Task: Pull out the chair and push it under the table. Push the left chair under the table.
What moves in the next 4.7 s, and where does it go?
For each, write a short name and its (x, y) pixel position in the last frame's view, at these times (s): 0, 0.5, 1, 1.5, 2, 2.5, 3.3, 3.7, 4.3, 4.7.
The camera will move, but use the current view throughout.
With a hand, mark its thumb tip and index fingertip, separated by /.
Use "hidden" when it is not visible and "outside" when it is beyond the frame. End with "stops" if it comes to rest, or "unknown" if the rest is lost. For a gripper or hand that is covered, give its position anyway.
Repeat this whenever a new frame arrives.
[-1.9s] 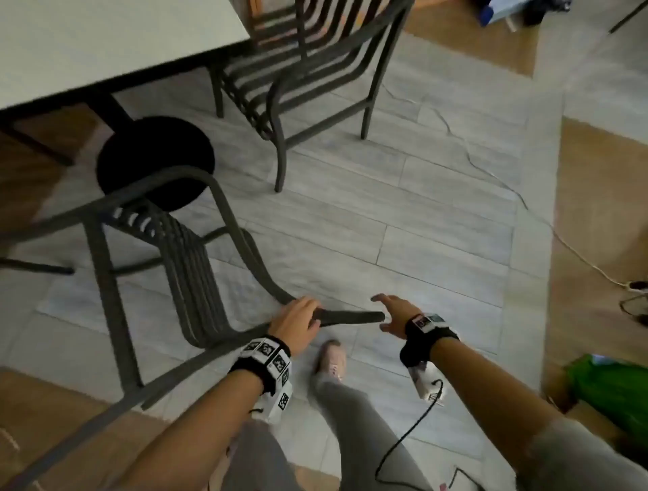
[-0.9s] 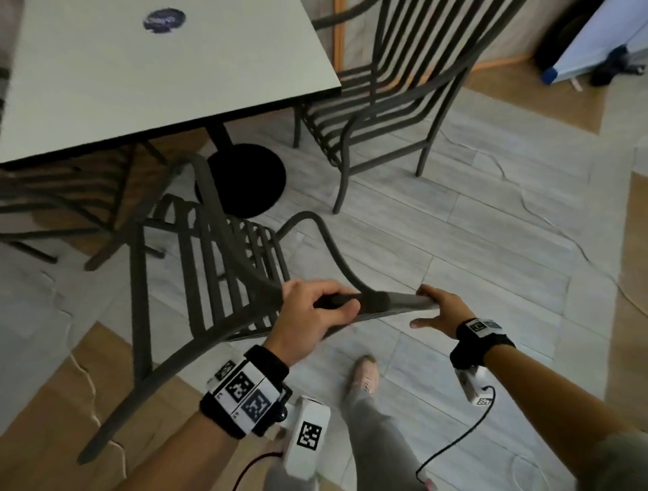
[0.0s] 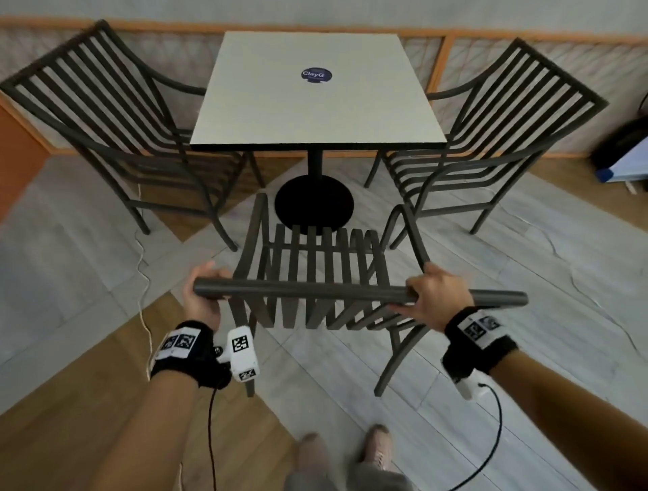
dark metal slatted armchair: (329, 286) (325, 314) (323, 314) (320, 267) (314, 230) (302, 222) (339, 211) stops
dark metal slatted armchair: (137, 142) (137, 142) (137, 142) (137, 142) (137, 142) (137, 142) (137, 142) (132, 123) (141, 114) (139, 108)
left hand: (209, 263)/(225, 276) (214, 354)/(212, 364) (232, 406)/(249, 376) (236, 299)/(255, 297) (239, 229)/(254, 227) (229, 221)/(244, 211) (74, 152)/(85, 151) (102, 152)/(108, 139) (111, 148)/(129, 144) (114, 149)/(130, 144)
right hand: (387, 307)/(409, 301) (366, 377)/(382, 374) (397, 375)/(398, 366) (380, 294)/(386, 292) (364, 228)/(371, 228) (301, 212)/(305, 211) (125, 153)/(129, 154) (151, 170)/(153, 157) (193, 159)/(194, 156) (195, 160)/(195, 157)

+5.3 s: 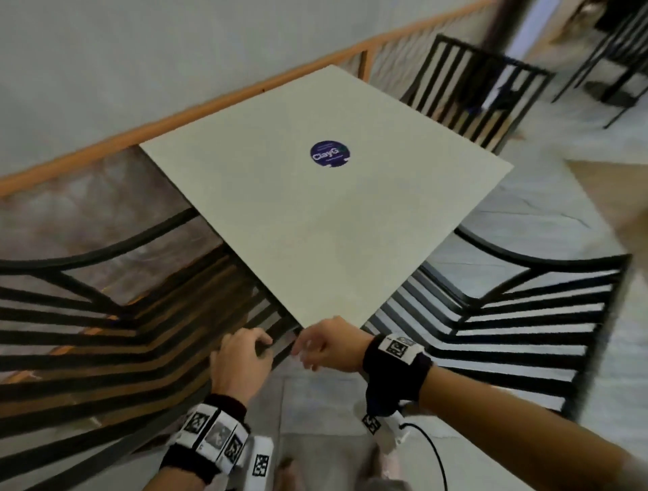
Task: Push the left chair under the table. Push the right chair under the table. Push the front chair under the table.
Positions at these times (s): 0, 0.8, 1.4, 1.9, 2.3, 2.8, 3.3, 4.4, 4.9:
dark metal slatted armchair: (486, 329) (486, 329) (486, 329) (486, 329) (486, 329) (486, 329) (486, 329) (486, 329) (488, 305)
dark metal slatted armchair: (471, 96) (471, 96) (471, 96) (488, 108) (481, 113) (480, 108) (485, 103) (548, 124) (548, 124)
left hand: (270, 351)/(272, 342) (624, 210)/(620, 204) (547, 169)/(538, 166) (511, 161)/(497, 155) (493, 165)/(486, 158) (472, 170)/(466, 160) (473, 174)/(467, 163) outside/(595, 254) (635, 309)/(647, 306)
right hand: (303, 357)/(293, 358) outside (583, 145)/(572, 150) (514, 142)/(499, 140) (508, 141)/(496, 139) (496, 146)/(486, 143) (497, 148)/(486, 143) (591, 254)/(566, 246) (614, 276)/(606, 283)

